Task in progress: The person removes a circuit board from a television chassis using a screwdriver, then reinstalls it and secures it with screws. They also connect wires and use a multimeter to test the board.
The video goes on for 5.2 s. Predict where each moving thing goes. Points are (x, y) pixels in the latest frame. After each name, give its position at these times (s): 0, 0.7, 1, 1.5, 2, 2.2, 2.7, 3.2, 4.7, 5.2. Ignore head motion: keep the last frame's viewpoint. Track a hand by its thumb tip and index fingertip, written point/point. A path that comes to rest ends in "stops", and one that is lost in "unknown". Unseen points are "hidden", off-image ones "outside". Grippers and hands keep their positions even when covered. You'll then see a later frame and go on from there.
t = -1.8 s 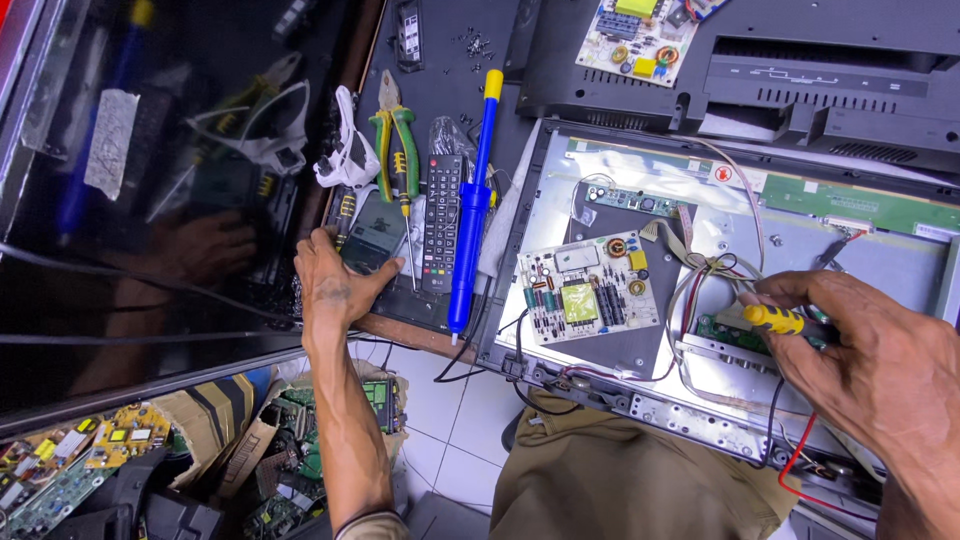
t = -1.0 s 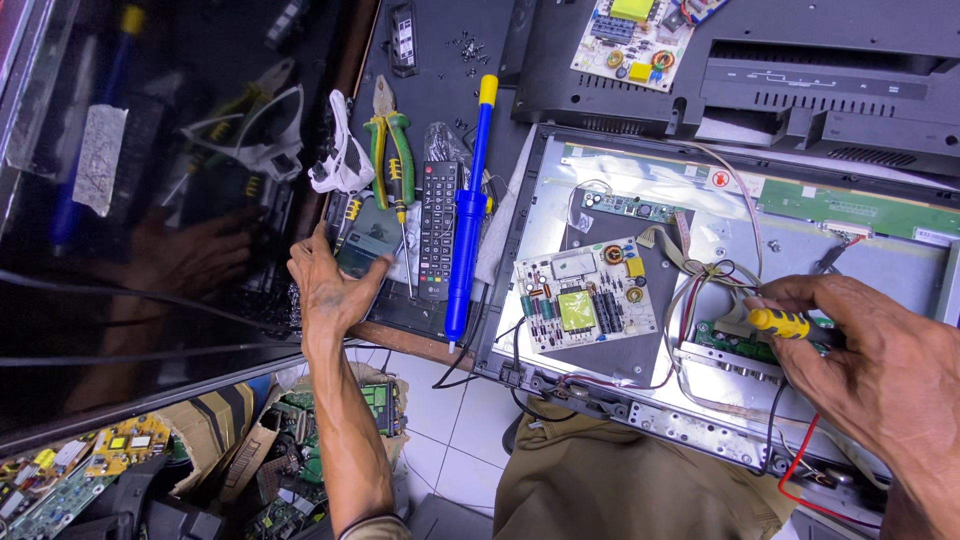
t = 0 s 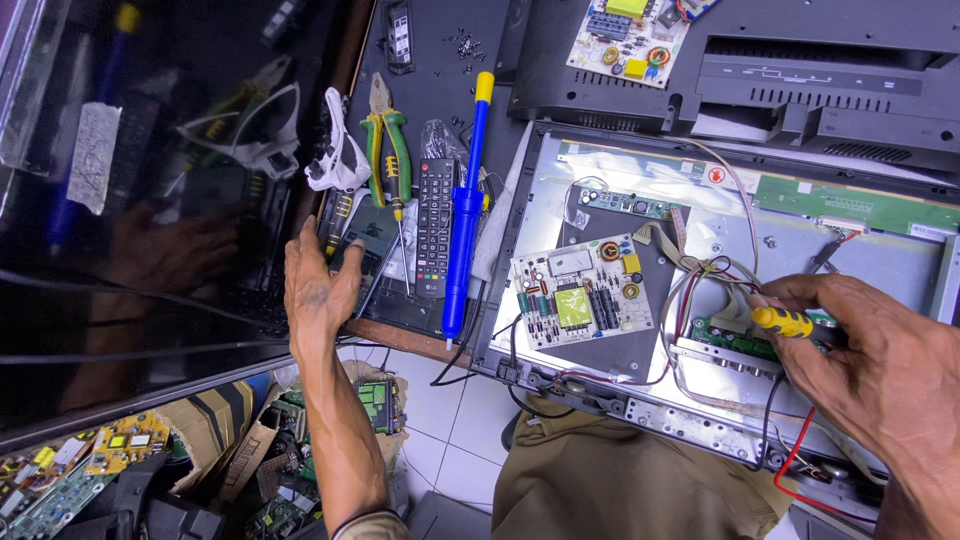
white circuit board with yellow transformer: (581, 293) (632, 291) (601, 286) (601, 286) (601, 286) (601, 286) (620, 298) (642, 318) (579, 246) (585, 211)
yellow and black screwdriver: (794, 324) (869, 357) (874, 368) (868, 372) (848, 372) (846, 370) (774, 357) (753, 359) (689, 232) (681, 261)
left hand: (355, 246)/(308, 219) (628, 311)/(626, 246) (702, 261)/(724, 229) (721, 243)/(743, 237) (725, 245)/(771, 238) (722, 304)/(733, 251) (592, 345)/(587, 238) (579, 354)/(612, 251) (592, 269)/(515, 164) (540, 192)/(551, 194)
right hand: (794, 325)/(769, 295) (876, 380)/(864, 323) (881, 388)/(865, 337) (868, 387)/(853, 339) (855, 392)/(837, 337) (851, 391)/(834, 337) (784, 376)/(767, 329) (756, 363)/(747, 327) (692, 242)/(676, 230) (658, 271)/(660, 233)

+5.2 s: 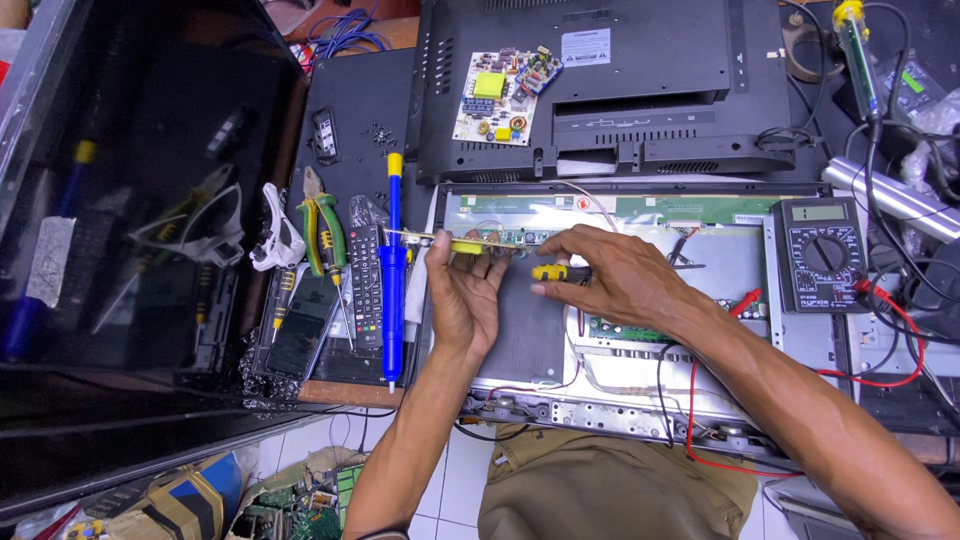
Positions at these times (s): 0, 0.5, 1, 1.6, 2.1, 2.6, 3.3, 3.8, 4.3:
white circuit board with yellow transformer: (468, 243) (468, 248) (480, 263) (457, 290) (496, 283) (500, 277) (502, 276) (497, 276) (493, 282)
yellow and black screwdriver: (562, 273) (568, 264) (582, 240) (534, 253) (567, 242) (571, 239) (572, 234) (568, 237) (559, 242)
left hand: (442, 237)/(458, 239) (408, 248)/(462, 230) (543, 323)/(417, 240) (486, 328)/(413, 266) (515, 324)/(464, 254) (515, 321)/(466, 247) (520, 319)/(469, 244) (517, 318)/(466, 239) (510, 330)/(462, 248)
right hand: (545, 284)/(543, 254) (547, 264)/(538, 243) (538, 260)/(534, 253) (537, 267)/(528, 258) (548, 262)/(547, 259) (554, 261)/(550, 262) (553, 269)/(550, 267) (545, 274)/(542, 265) (542, 278)/(540, 270)

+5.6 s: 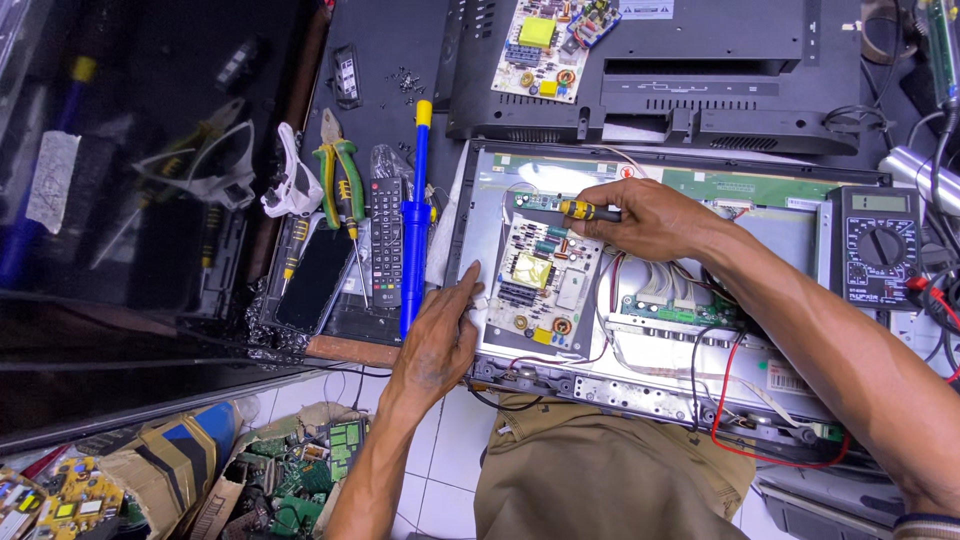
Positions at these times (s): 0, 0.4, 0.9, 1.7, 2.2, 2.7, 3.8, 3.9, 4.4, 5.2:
yellow and black screwdriver: (590, 212) (583, 213) (575, 223) (608, 203) (707, 247) (718, 266) (720, 291) (720, 292) (720, 300) (726, 304)
left hand: (465, 320)/(483, 261) (470, 330)/(487, 279) (516, 353)/(489, 277) (541, 348)/(513, 287) (537, 353)/(513, 290) (534, 350)/(515, 294) (532, 348)/(512, 291) stops
right hand: (579, 222)/(573, 234) (568, 226)/(567, 232) (578, 232)/(563, 231) (616, 211)/(587, 189) (697, 257)/(673, 217) (704, 277)/(689, 242) (702, 301)/(682, 265) (703, 302)/(680, 266) (704, 310)/(683, 272) (706, 313)/(689, 276)

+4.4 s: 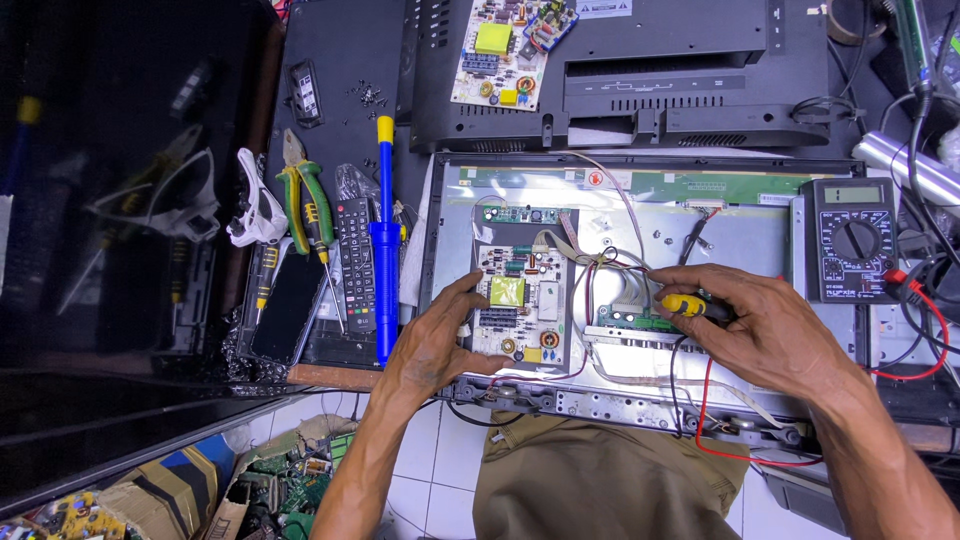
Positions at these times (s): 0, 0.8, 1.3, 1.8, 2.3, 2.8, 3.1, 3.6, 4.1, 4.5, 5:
yellow and black screwdriver: (694, 306) (701, 310) (706, 310) (695, 309) (689, 317) (681, 323) (678, 329) (684, 334) (681, 329) (692, 329) (694, 331)
left hand: (508, 363)/(481, 307) (504, 363)/(486, 307) (504, 363)/(488, 311) (503, 365)/(490, 307) (505, 366)/(483, 258) (506, 366)/(490, 262) (506, 365)/(490, 262) (508, 365)/(492, 275) (506, 365)/(494, 278) (505, 363)/(489, 284) (504, 363)/(491, 286)
right hand: (679, 317)/(656, 278) (681, 320)/(663, 282) (686, 322)/(667, 286) (673, 321)/(656, 289) (670, 327)/(649, 294) (661, 333)/(642, 299) (660, 339)/(638, 308) (665, 341)/(643, 312) (664, 338)/(642, 308) (673, 338)/(655, 306) (677, 342)/(658, 307)

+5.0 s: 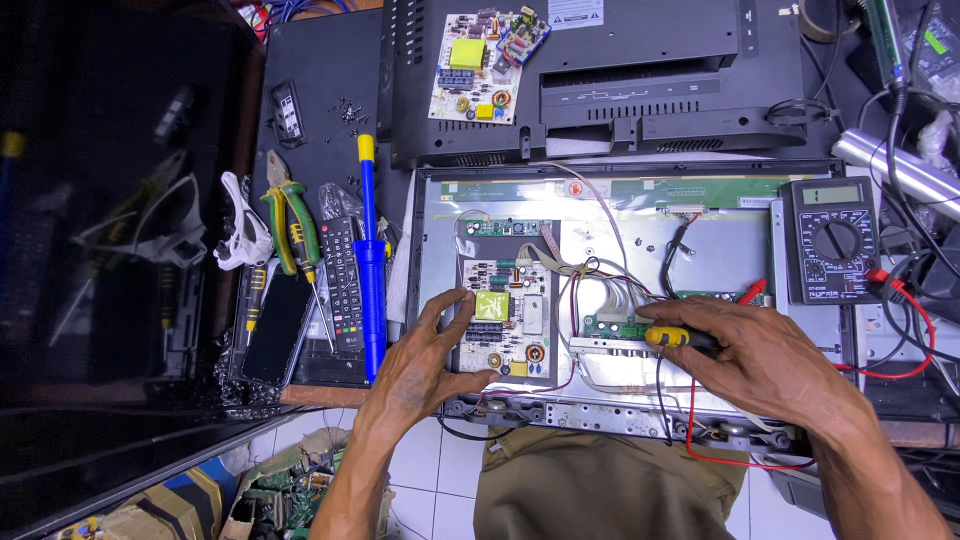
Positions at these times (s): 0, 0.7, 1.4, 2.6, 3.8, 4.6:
yellow and black screwdriver: (679, 337) (651, 242) (530, 338) (574, 417) (661, 290) (619, 311)
left hand: (493, 376)/(477, 299) (499, 378)/(473, 295) (488, 306)/(525, 282) (504, 330)/(502, 326) (523, 354)/(521, 350) (533, 370)/(544, 344)
right hand: (662, 349)/(643, 314) (660, 253)/(643, 242) (544, 336)/(515, 316) (591, 422)/(571, 399) (638, 328)/(630, 248) (586, 340)/(614, 271)

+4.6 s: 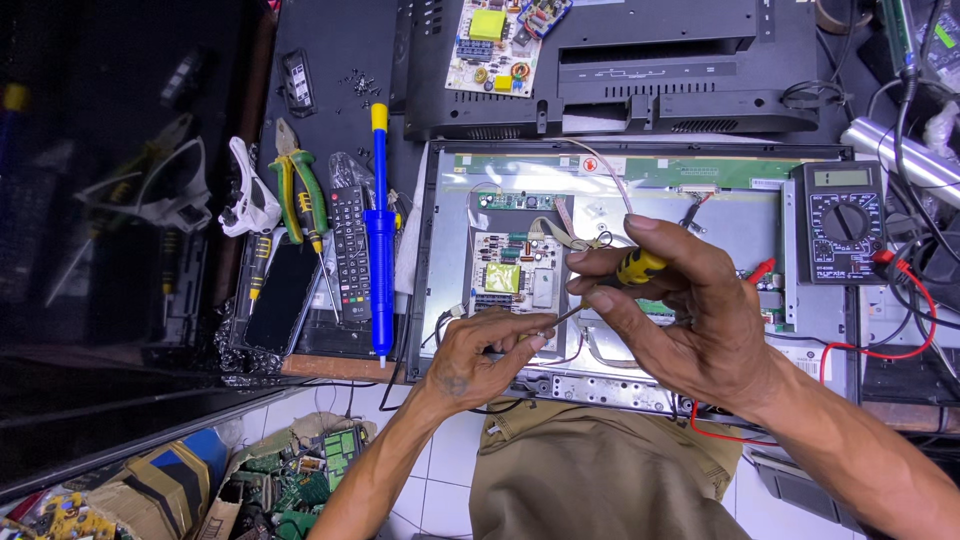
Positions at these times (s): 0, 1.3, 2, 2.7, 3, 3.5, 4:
yellow and black screwdriver: (638, 270) (537, 317) (611, 321) (652, 315) (619, 325) (620, 314) (694, 273)
left hand: (541, 341)/(553, 316) (312, 281)/(286, 252) (316, 269)/(295, 255) (303, 262)/(295, 244) (523, 340)/(528, 304) (563, 309)/(567, 278) (580, 322)/(594, 312)
right hand: (602, 302)/(636, 227) (528, 320)/(506, 301) (609, 317)/(577, 302) (648, 315)/(622, 299) (615, 327)/(588, 304) (597, 325)/(564, 278) (659, 301)/(706, 214)

